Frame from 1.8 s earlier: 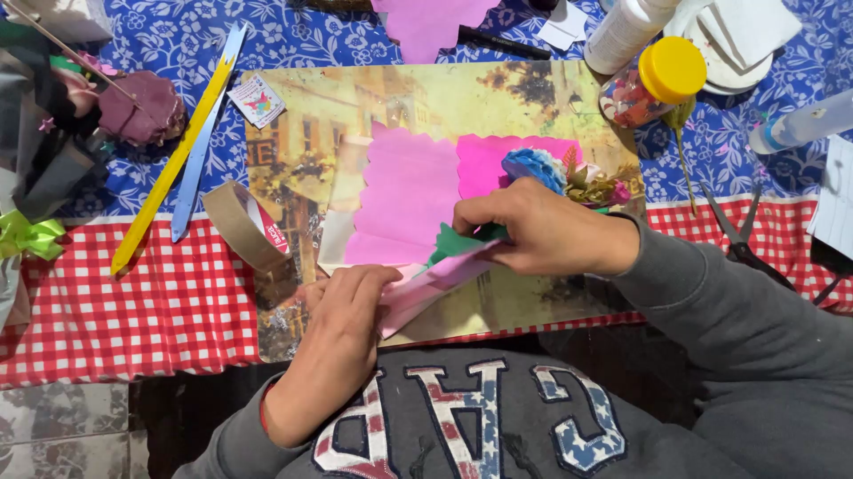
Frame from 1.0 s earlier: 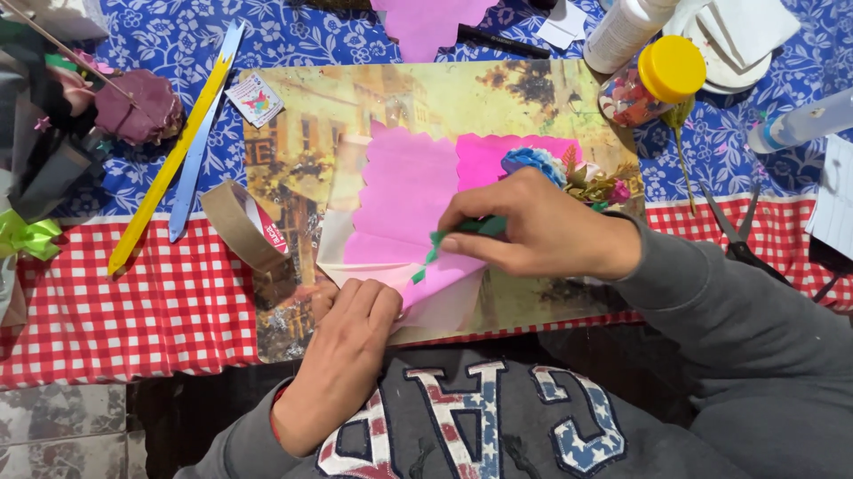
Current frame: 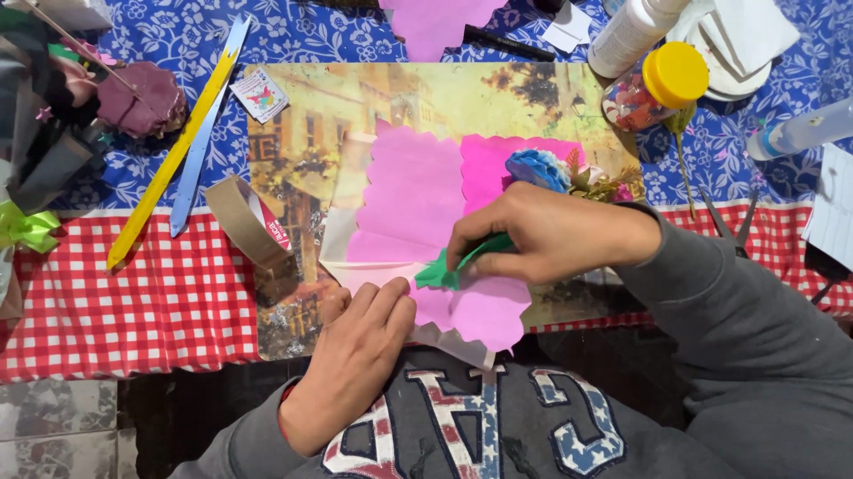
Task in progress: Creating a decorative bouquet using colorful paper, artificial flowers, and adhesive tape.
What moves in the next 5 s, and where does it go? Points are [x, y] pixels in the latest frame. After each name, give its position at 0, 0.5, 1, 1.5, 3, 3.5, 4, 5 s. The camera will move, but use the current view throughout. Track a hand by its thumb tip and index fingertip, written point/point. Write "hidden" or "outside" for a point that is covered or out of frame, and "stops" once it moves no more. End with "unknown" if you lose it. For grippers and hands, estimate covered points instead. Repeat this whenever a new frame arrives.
green scalloped paper: [460, 259] [460, 243] [464, 234] [457, 250] [482, 250] [476, 247] [470, 230] [484, 263]
left hand: [401, 335]/[406, 305] [396, 334]/[405, 303] [396, 332]/[405, 299] [398, 325]/[431, 278] [385, 330]/[422, 277] [380, 327]/[416, 277] [394, 312]/[401, 274] [383, 316]/[383, 297]
right hand: [469, 283]/[451, 269] [451, 270]/[448, 262] [449, 255]/[451, 250] [444, 234]/[453, 249] [503, 300]/[480, 247] [517, 265]/[482, 248] [498, 240]/[481, 222] [543, 239]/[477, 244]

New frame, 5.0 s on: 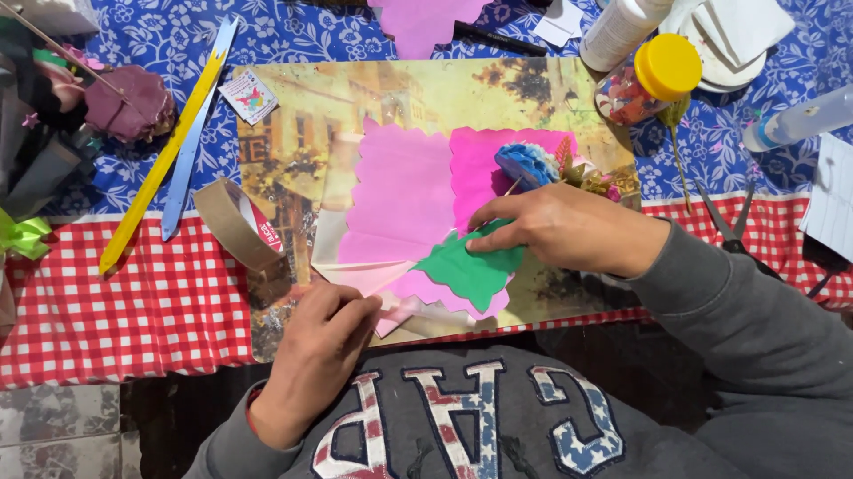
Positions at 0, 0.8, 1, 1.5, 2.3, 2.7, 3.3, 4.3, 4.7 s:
green scalloped paper: [477, 266] [493, 261] [508, 246] [520, 237] [548, 218] [531, 223] [523, 209] [540, 205] [536, 217]
left hand: [376, 321]/[376, 301] [465, 354]/[461, 261] [464, 357]/[462, 263] [464, 355]/[464, 263] [464, 356]/[464, 264] [464, 346]/[458, 256] [439, 313]/[454, 247] [431, 304]/[456, 247] [435, 293]/[448, 250]
right hand: [535, 240]/[470, 247] [541, 238]/[472, 232] [586, 225]/[507, 196] [633, 189]/[613, 169] [504, 290]/[489, 269] [514, 291]/[514, 276] [499, 270]/[496, 256] [476, 321]/[461, 279] [475, 296]/[470, 283]

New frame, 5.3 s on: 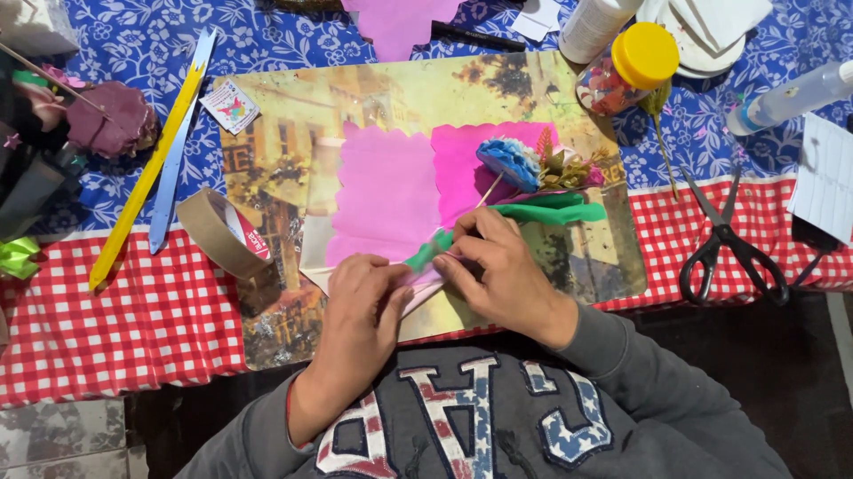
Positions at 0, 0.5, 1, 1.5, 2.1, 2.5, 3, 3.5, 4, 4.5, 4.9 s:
roll of clear tape: [224, 233] [224, 233] [224, 233] [224, 233] [224, 233] [224, 233] [224, 233] [233, 236] [240, 243] [253, 224] [272, 192]
left hand: [408, 293]/[403, 272] [423, 320]/[434, 276] [409, 326]/[423, 282] [406, 332]/[424, 282] [409, 329]/[426, 278] [403, 340]/[410, 309] [399, 341]/[413, 308] [260, 310]/[242, 304] [269, 291]/[251, 271] [291, 317]/[269, 307] [280, 348]/[273, 338]
right hand: [439, 265]/[456, 256] [434, 262]/[451, 253] [451, 290]/[436, 263] [434, 375]/[431, 265] [428, 365]/[429, 262] [399, 314]/[400, 260] [315, 214]/[311, 198] [291, 278]/[273, 237] [290, 293]/[274, 265] [301, 270]/[278, 247] [304, 255]/[290, 226]

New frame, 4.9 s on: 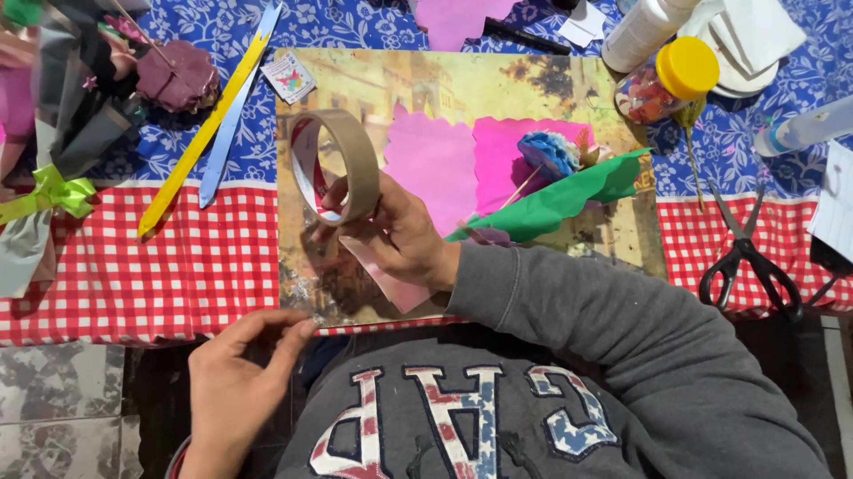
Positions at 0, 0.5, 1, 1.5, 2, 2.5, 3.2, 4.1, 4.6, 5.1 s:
pink paper wrap with artificial flowers: [456, 200] [456, 200] [456, 200] [456, 200] [471, 198] [458, 204] [476, 207] [464, 202] stops
green scalloped paper: [556, 202] [556, 202] [556, 202] [556, 202] [556, 202] [587, 165] [572, 196] [550, 202] stops
roll of clear tape: [333, 166] [305, 199] [398, 103] [405, 106] [417, 108] [449, 33] [802, 256] [665, 210] [699, 194] [701, 183]
left hand: [307, 327]/[300, 317] [298, 349]/[297, 343] [351, 265]/[319, 253] [433, 275]/[403, 225] [426, 278]/[390, 219] [443, 269]/[412, 204] [459, 266]/[426, 195] [466, 296]/[461, 256] [466, 298]/[459, 258] [460, 284]/[455, 272]
right hand: [346, 234]/[338, 204] [329, 253]/[320, 227] [375, 161]/[385, 133] [375, 158]/[387, 129] [387, 147]/[397, 117] [443, 97]/[451, 71] [610, 275]/[650, 279] [601, 245]/[624, 237] [592, 242]/[656, 213] [548, 301]/[570, 279]

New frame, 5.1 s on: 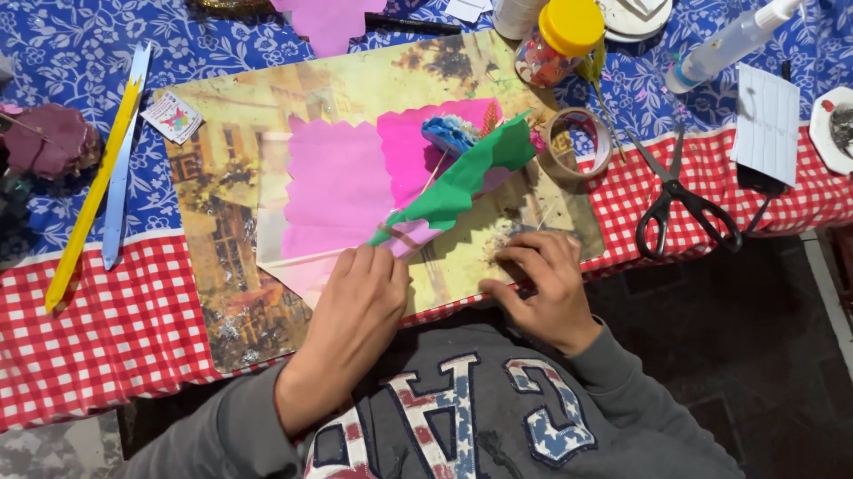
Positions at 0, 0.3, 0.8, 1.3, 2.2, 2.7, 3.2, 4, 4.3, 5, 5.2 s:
pink paper wrap with artificial flowers: [373, 200] [375, 198] [374, 203] [369, 219] [358, 212] stops
green scalloped paper: [460, 184] [465, 190] [472, 190] [461, 231] [461, 182] stops
black scissors: [672, 186] [672, 186] [672, 186] [672, 186] [672, 186] [656, 189] [705, 201] [573, 346] [571, 306] [590, 336] [739, 245]
left hand: [389, 285]/[382, 273] [418, 266]/[414, 258] [432, 276]/[409, 276] [475, 377]/[440, 320] [494, 242]/[483, 257] [482, 230]/[486, 257] [490, 233]/[492, 259] [497, 241]/[491, 260] [501, 247]/[498, 261] [508, 266]/[498, 276] [508, 264]/[496, 273]
right hand: [485, 283]/[502, 257] [502, 262]/[510, 256] [513, 255]/[518, 251] [521, 252]/[526, 248] [511, 273]/[508, 256] [650, 239]/[662, 217] [729, 255]/[737, 201] [613, 391]/[561, 359] [652, 338]/[561, 346] [606, 364]/[580, 342] [726, 337]/[690, 274]

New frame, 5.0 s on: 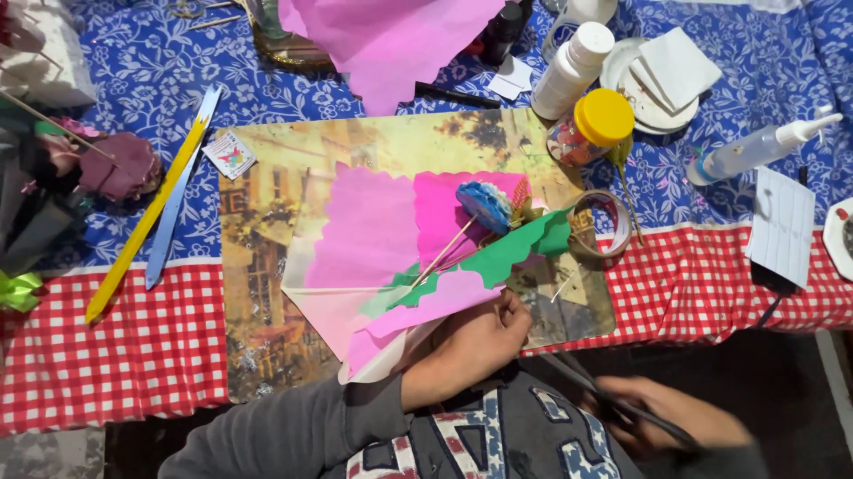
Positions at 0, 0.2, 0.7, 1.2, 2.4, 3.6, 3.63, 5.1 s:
green scalloped paper: [507, 253] [507, 253] [507, 253] [507, 253] [525, 235] [484, 215] [484, 215] [452, 291]
black scissors: [600, 395] [742, 322] [664, 264] [664, 275] stops
left hand: [528, 318]/[518, 327] [529, 317]/[516, 324] [537, 348]/[533, 349] [517, 338]/[519, 332] [365, 338]/[357, 262] [359, 314]/[359, 272] [354, 318]/[359, 272] [388, 359]/[393, 323]
right hand: [615, 425]/[588, 400] [730, 411]/[695, 345] [651, 277]/[674, 249] [538, 334]/[537, 329] [475, 292]/[519, 259] [452, 253]/[487, 169] [453, 253]/[487, 168] [511, 273]/[492, 247]

